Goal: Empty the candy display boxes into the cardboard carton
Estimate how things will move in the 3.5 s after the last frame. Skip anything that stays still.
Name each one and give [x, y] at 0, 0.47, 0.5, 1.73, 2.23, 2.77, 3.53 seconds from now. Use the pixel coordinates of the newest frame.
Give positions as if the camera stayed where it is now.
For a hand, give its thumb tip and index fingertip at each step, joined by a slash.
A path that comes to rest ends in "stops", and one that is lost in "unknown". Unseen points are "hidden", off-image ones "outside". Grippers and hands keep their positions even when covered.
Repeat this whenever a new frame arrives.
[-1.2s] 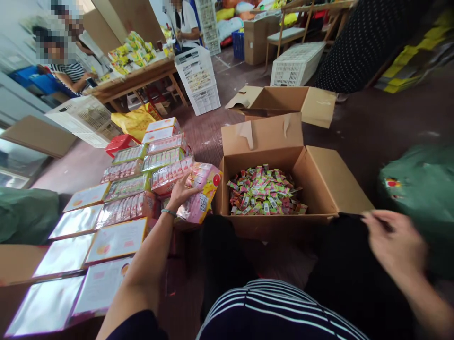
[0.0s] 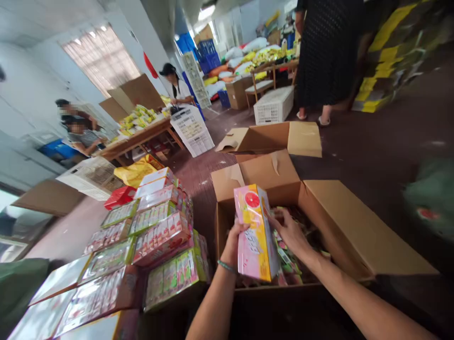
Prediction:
pink and yellow candy display box: [255, 233] [258, 235] [258, 237] [262, 225] [247, 213] [241, 200] [266, 209]
right hand: [267, 215]/[268, 216] [274, 248]/[265, 247] [275, 249]/[266, 251] unknown

